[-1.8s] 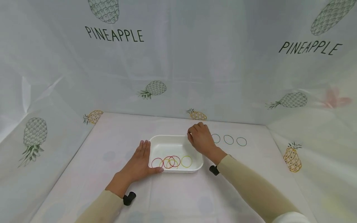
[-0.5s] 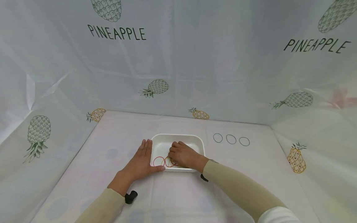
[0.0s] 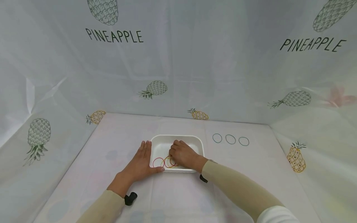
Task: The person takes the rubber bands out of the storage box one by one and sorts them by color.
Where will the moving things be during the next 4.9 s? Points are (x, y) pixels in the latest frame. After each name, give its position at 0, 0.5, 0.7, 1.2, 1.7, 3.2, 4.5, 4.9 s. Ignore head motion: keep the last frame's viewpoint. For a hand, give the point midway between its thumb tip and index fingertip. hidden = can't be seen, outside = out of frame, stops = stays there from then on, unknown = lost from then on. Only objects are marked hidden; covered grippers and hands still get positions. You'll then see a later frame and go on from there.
yellow rubber band: (173, 160) (173, 160) (173, 159) (174, 149) (186, 139) (219, 150) hidden (220, 152)
right hand: (172, 157) (172, 154) (173, 153) (179, 144) (191, 137) (227, 148) (198, 141) (186, 153)

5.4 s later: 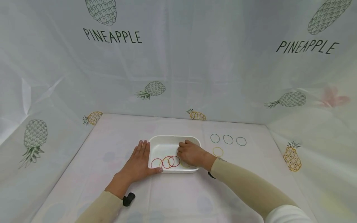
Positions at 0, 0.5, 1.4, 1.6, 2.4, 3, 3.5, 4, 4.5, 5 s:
yellow rubber band: (185, 161) (179, 159) (173, 159) (172, 159) (172, 159) (170, 156) (174, 149) (185, 140) (208, 138) (226, 143)
right hand: (183, 158) (176, 153) (169, 155) (168, 157) (171, 153) (173, 152) (178, 146) (190, 137) (213, 136) (232, 142)

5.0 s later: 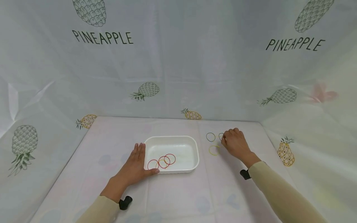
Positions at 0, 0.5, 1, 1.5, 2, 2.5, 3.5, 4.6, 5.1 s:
yellow rubber band: (220, 142) (229, 148) (228, 149) stops
yellow rubber band: (163, 162) (163, 162) (163, 162) (163, 162) (163, 162) (163, 162) hidden hidden (166, 156)
red rubber band: (164, 162) (164, 162) (164, 162) (164, 162) (164, 162) (164, 162) (165, 161) hidden (173, 157)
right hand: (227, 140) (235, 145) (237, 148) (237, 149) (228, 141) (182, 140) (163, 161) (166, 156) (173, 151)

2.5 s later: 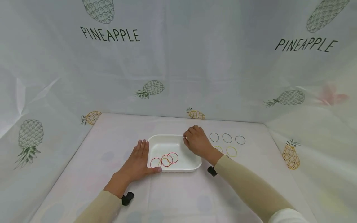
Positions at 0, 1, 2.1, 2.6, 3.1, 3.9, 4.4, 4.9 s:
yellow rubber band: (166, 161) hidden hidden (170, 155) (169, 155) (170, 149) (182, 138) (205, 134)
red rubber band: (167, 160) (168, 160) hidden (176, 156) stops
right hand: (186, 139) (166, 160) (169, 155) (177, 150) (173, 152) (176, 146) (188, 135) (212, 131)

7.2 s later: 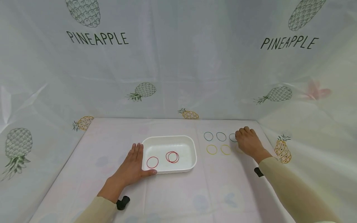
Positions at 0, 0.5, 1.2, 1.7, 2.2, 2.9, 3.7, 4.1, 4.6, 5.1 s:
red rubber band: (152, 162) (152, 162) (152, 162) (151, 162) (152, 162) (159, 160) (161, 159) (162, 157) (166, 151) (177, 142)
right hand: (242, 139) (202, 133) (167, 148) (155, 157) (156, 157) (162, 156) (163, 153) (166, 151) (170, 147) (181, 137)

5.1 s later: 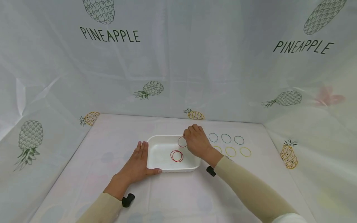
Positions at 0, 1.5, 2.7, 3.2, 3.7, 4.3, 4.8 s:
red rubber band: (183, 142) (220, 164) stops
right hand: (187, 137) (227, 161) (201, 141) (181, 147) (180, 150) (180, 152) (180, 152)

